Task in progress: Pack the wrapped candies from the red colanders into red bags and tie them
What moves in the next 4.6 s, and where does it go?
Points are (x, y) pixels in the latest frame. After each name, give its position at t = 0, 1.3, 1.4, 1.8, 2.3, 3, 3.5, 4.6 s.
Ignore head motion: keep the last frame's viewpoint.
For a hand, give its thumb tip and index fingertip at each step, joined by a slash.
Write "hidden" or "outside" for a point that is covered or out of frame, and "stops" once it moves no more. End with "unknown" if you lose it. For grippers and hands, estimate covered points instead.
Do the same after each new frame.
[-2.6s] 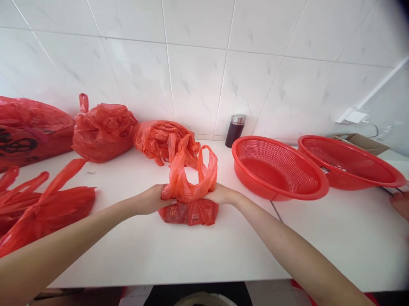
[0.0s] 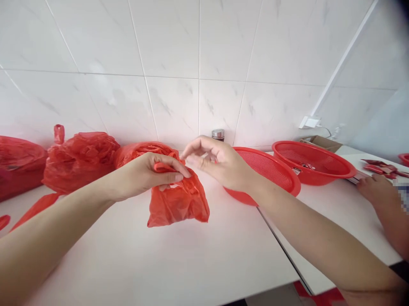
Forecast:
small red plastic bag of candies: (179, 199) (196, 225) (197, 226) (200, 222) (194, 231) (202, 230) (209, 239) (15, 280)
left hand: (183, 178)/(184, 183) (192, 188)/(192, 193) (193, 191)/(192, 196) (193, 196)/(190, 201) (188, 199)/(191, 200) (189, 187)/(188, 186) (196, 227)/(195, 230) (13, 267)/(7, 267)
right hand: (185, 165)/(181, 163) (203, 216)/(209, 211) (207, 218)/(214, 212) (222, 219)/(227, 216) (219, 241)/(226, 247) (238, 217)/(231, 218) (230, 201)/(223, 203) (187, 230)/(190, 236)

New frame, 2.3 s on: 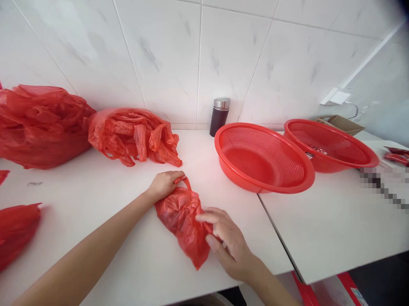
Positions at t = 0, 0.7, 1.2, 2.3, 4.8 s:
small red plastic bag of candies: (184, 219) (192, 224) (197, 237) outside outside
left hand: (179, 181)/(183, 181) (179, 171)/(178, 168) (185, 219)/(183, 221) outside outside
right hand: (211, 238)/(219, 247) (237, 212)/(228, 211) (232, 203)/(222, 204) (175, 220)/(178, 224) (90, 258)/(86, 243)

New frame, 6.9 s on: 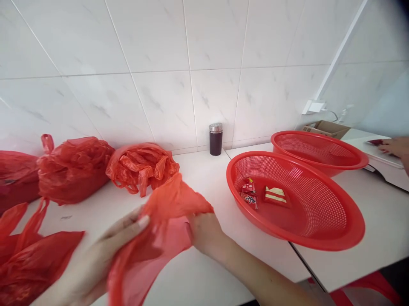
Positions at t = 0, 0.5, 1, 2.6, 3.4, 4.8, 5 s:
red plastic bag with handles: (163, 234) (150, 212) (179, 259) (203, 235) (214, 220) (204, 220) (204, 219)
handful of red wrapped candies: (249, 193) (249, 193) (249, 193) (249, 193) (232, 166) (200, 208) (201, 210)
red plastic colander: (295, 200) (295, 200) (295, 200) (264, 178) (260, 173) stops
left hand: (151, 216)/(155, 206) (180, 225)/(186, 225) (136, 303)/outside (187, 208)/(200, 197) (190, 199)/(195, 195) (180, 209)/(182, 193) (179, 208)/(181, 191)
right hand: (189, 224)/(184, 212) (195, 231)/(196, 218) (208, 230)/(211, 226) (246, 203)/(238, 189) (231, 169)/(231, 166) (212, 205)/(203, 198) (216, 216)/(205, 200)

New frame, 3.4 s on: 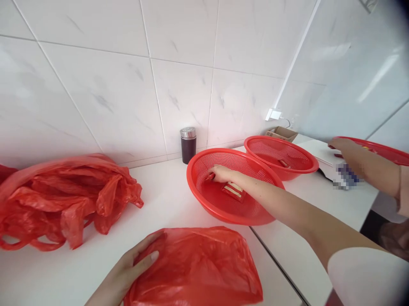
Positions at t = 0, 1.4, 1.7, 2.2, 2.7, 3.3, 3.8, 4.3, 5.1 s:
red plastic bag with handles: (195, 268) (179, 277) (180, 274) (180, 268) (178, 264) (135, 289) (120, 301) outside outside
handful of red wrapped candies: (210, 177) (173, 257) (174, 257) (177, 256) (177, 256) hidden hidden hidden hidden
gold and red wrapped candy packets: (234, 190) (234, 190) (234, 190) (230, 189) (210, 185) (159, 272) hidden hidden hidden
left hand: (158, 247)/(165, 231) (141, 269)/(145, 236) (139, 269)/(142, 234) (127, 277)/(126, 261) (120, 267)/(123, 268) outside unknown
right hand: (209, 182)/(209, 179) (190, 248)/(177, 238) (196, 261)/(180, 237) (230, 201)/(220, 181) (209, 202)/(199, 180) (211, 276)/(195, 269) (227, 198)/(222, 205) (230, 170)/(210, 178) (113, 232)/(114, 226)

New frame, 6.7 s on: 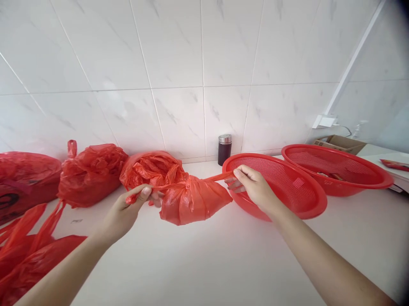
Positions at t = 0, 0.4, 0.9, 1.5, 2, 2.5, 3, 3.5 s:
red plastic bag with handles: (193, 200) (188, 221) (193, 223) (193, 222) (195, 221) (197, 224) (197, 219) (190, 214)
left hand: (152, 190)/(157, 203) (179, 188)/(187, 191) (179, 198)/(182, 203) (177, 206)/(180, 204) (179, 205)/(180, 202) (195, 206)/(190, 202) (191, 208)/(192, 205) (173, 196)/(183, 199)
right hand: (235, 170)/(236, 179) (198, 199)/(201, 196) (204, 202)/(204, 200) (207, 203)/(206, 203) (208, 199)/(205, 200) (196, 211)/(203, 199) (208, 194)/(206, 192) (214, 188)/(209, 190)

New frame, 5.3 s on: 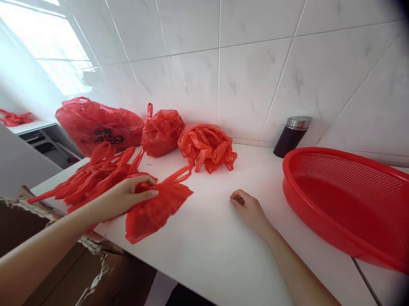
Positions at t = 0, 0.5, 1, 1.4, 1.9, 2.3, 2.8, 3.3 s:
small red plastic bag of candies: (121, 181) (121, 181) (121, 181) (121, 181) (121, 181) (121, 181) (102, 192) outside
red plastic bag with handles: (155, 208) (75, 245) (3, 278) (47, 248) (41, 255) (25, 253) stops
right hand: (233, 200)/(232, 202) (225, 205)/(227, 205) (175, 232)/(176, 233) (175, 234)/(175, 232) (174, 234)/(174, 233) stops

